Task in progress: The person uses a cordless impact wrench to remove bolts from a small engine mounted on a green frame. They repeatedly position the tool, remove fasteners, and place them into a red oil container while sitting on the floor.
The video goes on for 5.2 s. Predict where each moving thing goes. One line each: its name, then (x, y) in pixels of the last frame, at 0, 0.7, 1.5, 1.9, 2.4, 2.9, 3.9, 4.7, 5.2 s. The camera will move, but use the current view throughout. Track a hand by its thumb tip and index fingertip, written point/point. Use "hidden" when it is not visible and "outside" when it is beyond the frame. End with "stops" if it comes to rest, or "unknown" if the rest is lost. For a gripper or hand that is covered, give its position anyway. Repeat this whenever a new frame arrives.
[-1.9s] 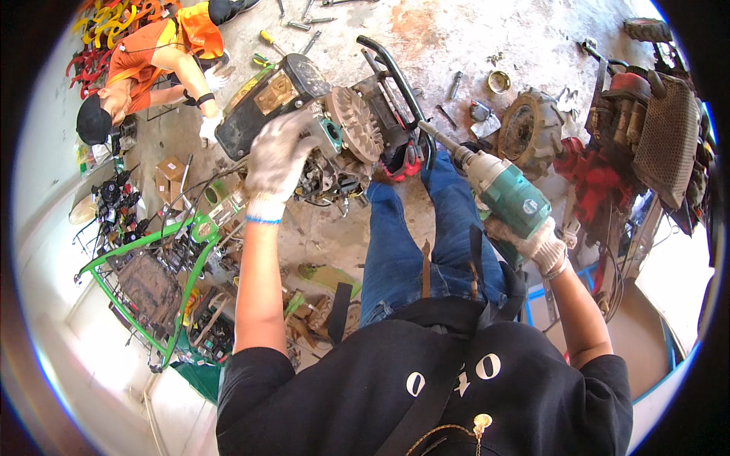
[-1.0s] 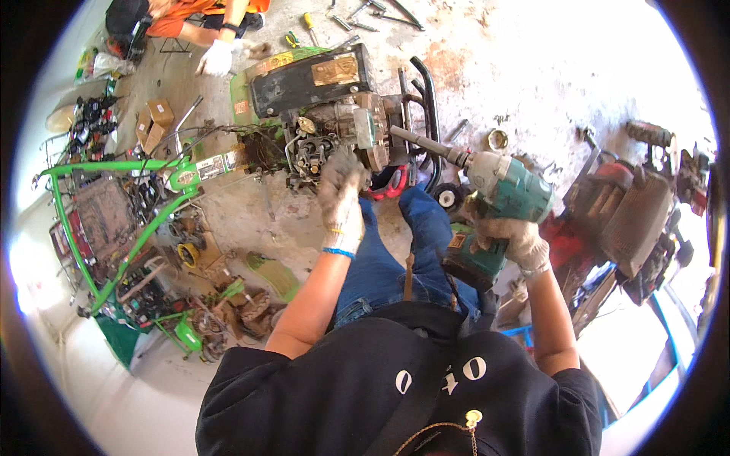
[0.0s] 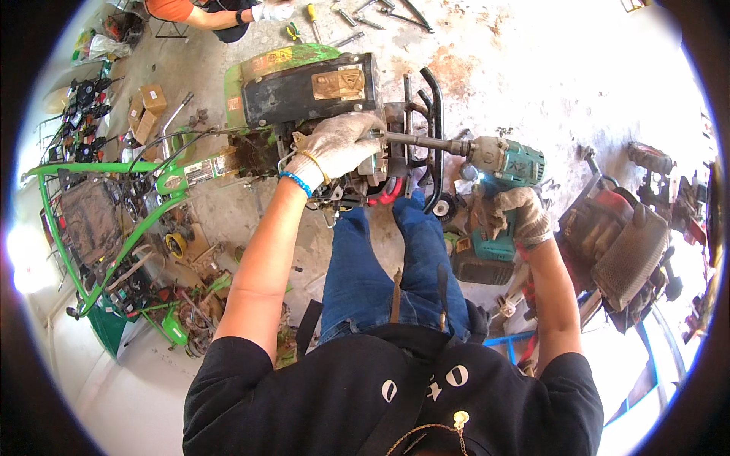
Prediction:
teal cordless impact wrench: (508, 161) (502, 145) (503, 173) (494, 169) (488, 167) (490, 171) (502, 188) (525, 205) (476, 272)
left hand: (376, 147)/(378, 129) (378, 143)/(380, 126) (352, 142)/(348, 114) (373, 169)/(385, 154) (371, 155)/(378, 137) (374, 152)/(377, 131) (371, 173)/(385, 152) (405, 178)/(410, 166) (360, 228)/(371, 226)
right hand: (501, 202)/(481, 196) (498, 186)/(480, 172) (490, 212)/(473, 200) (485, 207)/(467, 202) (481, 204)/(467, 201) (485, 205)/(469, 201) (492, 230)/(476, 212) (514, 248)/(498, 234) (449, 302)/(446, 277)

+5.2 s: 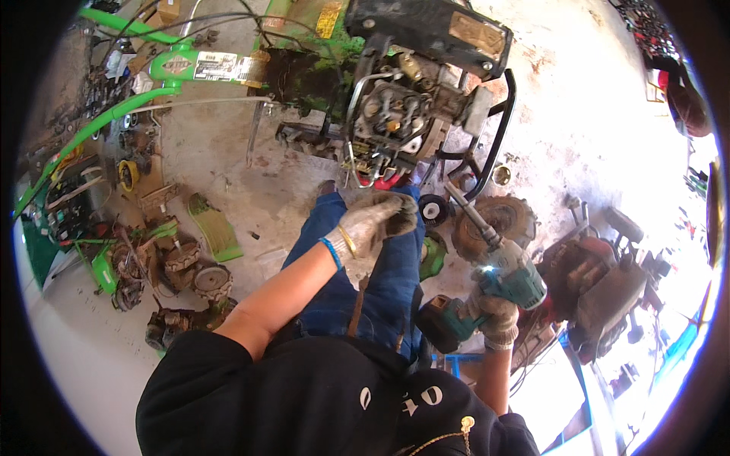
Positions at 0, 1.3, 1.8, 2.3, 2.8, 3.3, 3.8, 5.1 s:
teal cordless impact wrench: (514, 275) (387, 341) (383, 298) (383, 248) (376, 246) (375, 257) (383, 269) (361, 237)
left hand: (397, 200)/(407, 201) (411, 238)/(409, 239) (383, 235)/(396, 233) (379, 190)/(398, 193) (377, 183)/(394, 192) (382, 175)/(398, 177) (388, 163)/(403, 162) (361, 179)/(373, 186)
right hand: (483, 302)/(476, 276) (355, 339)/(369, 324) (356, 303)/(366, 291) (372, 252)/(377, 236) (378, 249)/(387, 234) (352, 256)/(360, 246) (352, 265)/(368, 254) (328, 239)/(341, 236)

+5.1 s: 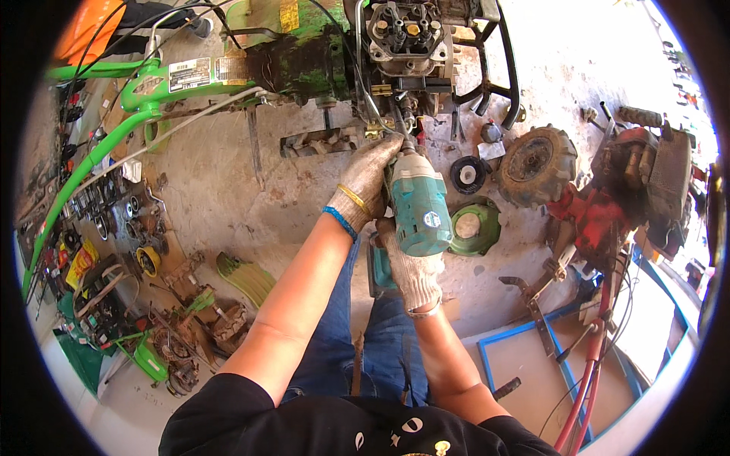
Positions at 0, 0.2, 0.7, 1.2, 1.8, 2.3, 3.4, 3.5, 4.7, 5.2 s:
teal cordless impact wrench: (419, 205) (420, 206) (426, 210) (417, 219) (423, 274) (450, 301) (473, 301) (473, 302) (362, 281) (395, 260)
left hand: (393, 139)/(409, 143) (399, 138)/(407, 145) (405, 140)/(411, 148) (393, 121)/(392, 118) (398, 103)/(379, 119) (383, 104)/(380, 88) (422, 227)/(415, 216) (428, 256)/(422, 241) (353, 253)/(360, 251) (383, 199)/(396, 192)
right hand: (382, 224)/(394, 217) (375, 221)/(383, 216) (373, 221)/(378, 213) (371, 226)/(380, 213) (392, 272)/(396, 261) (421, 306)/(429, 291) (455, 307)/(463, 296) (456, 306)/(465, 296) (358, 292)/(369, 263) (375, 265)/(372, 251)

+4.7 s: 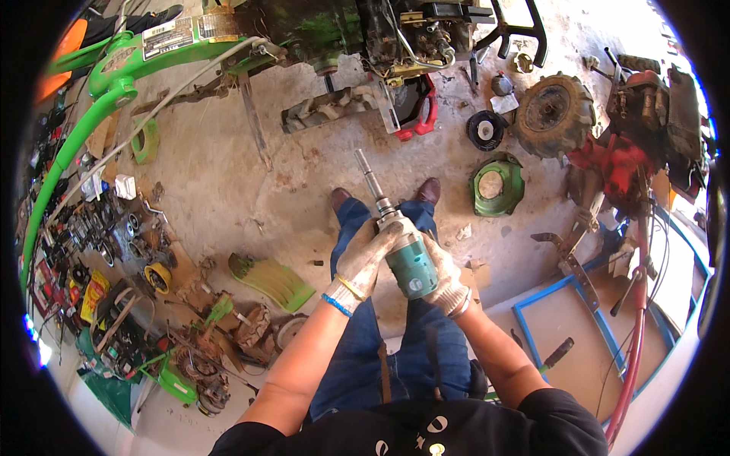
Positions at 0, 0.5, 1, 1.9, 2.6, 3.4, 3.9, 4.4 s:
teal cordless impact wrench: (407, 256) (441, 225) (449, 180) (461, 170) (445, 179) (466, 146) (472, 146) (477, 149)
left hand: (396, 223)/(400, 220) (423, 152)/(433, 145) (438, 117)/(448, 110) (433, 88)/(452, 83) (413, 61)/(433, 64) (439, 76)/(443, 70) (444, 67)/(461, 62) (443, 58)/(458, 52)
right hand: (401, 270)/(408, 234) (415, 236)/(409, 220) (429, 176)/(420, 168) (447, 160)/(452, 142) (420, 171)/(427, 154) (434, 152)/(441, 135) (440, 145)/(446, 128) (441, 145)/(445, 135)

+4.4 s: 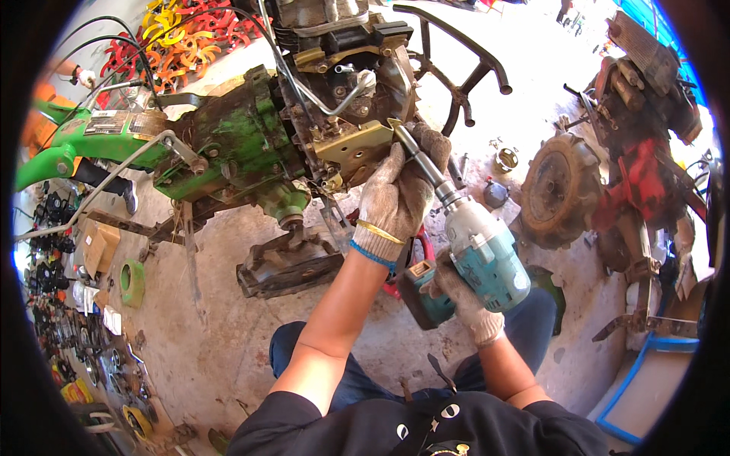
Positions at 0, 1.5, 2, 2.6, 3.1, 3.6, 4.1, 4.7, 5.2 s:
teal cordless impact wrench: (486, 253) (522, 293) (512, 270) (473, 267) (465, 265) (460, 268) (457, 271) (442, 281) (440, 286)
brass-colored throttle bracket with black cable: (354, 147) hidden hidden (389, 223) (390, 228) (302, 221) (199, 256) (223, 319) (217, 345)
left hand: (395, 143)/(410, 129) (386, 145)/(400, 141) (374, 175)/(386, 167) (297, 188)/(301, 189) (331, 202)/(338, 208) (139, 239)/(157, 236) (104, 266)/(113, 265) (94, 295)/(106, 295) (79, 354)/(91, 355)
right hand: (435, 272)/(437, 258) (486, 304)/(486, 286) (483, 285)/(495, 277) (463, 288)/(479, 276) (456, 286)/(466, 279) (451, 291)/(467, 275) (454, 288)/(466, 277) (448, 299)/(456, 288) (444, 295)/(453, 289)

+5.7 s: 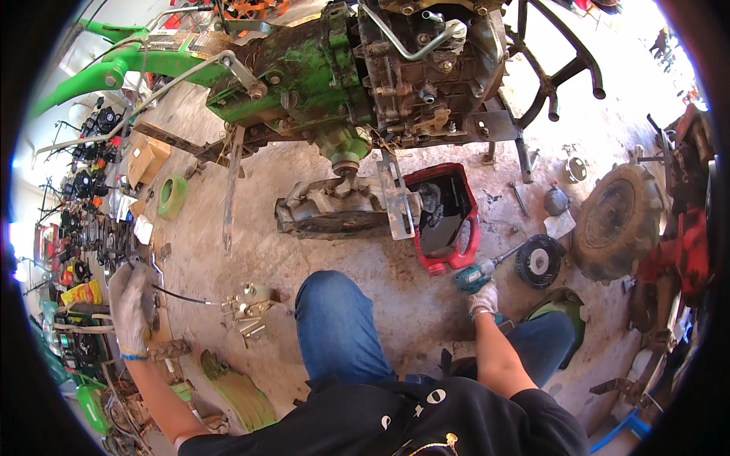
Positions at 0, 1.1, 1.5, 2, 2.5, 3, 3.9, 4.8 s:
teal cordless impact wrench: (473, 276) (470, 276) (476, 273) (470, 274) (480, 271) (539, 171) (517, 175) (517, 175)
brass-colored throttle bracket with black cable: (251, 310) hidden hidden hidden hidden hidden hidden (262, 184)
left hand: (140, 265)/(148, 275) (251, 212)/(289, 208) (478, 231)/(484, 245) (408, 242)/(409, 219) (345, 173)/(340, 164) (349, 173)/(345, 170) (350, 179)/(345, 174) (297, 302)/(294, 275)
right hand: (478, 291)/(486, 285) (479, 284)/(482, 284) (477, 281)/(481, 283) (472, 288)/(484, 283) (480, 292)/(493, 280) (520, 193)/(536, 186) (523, 182)/(532, 166) (523, 325)/(527, 297)

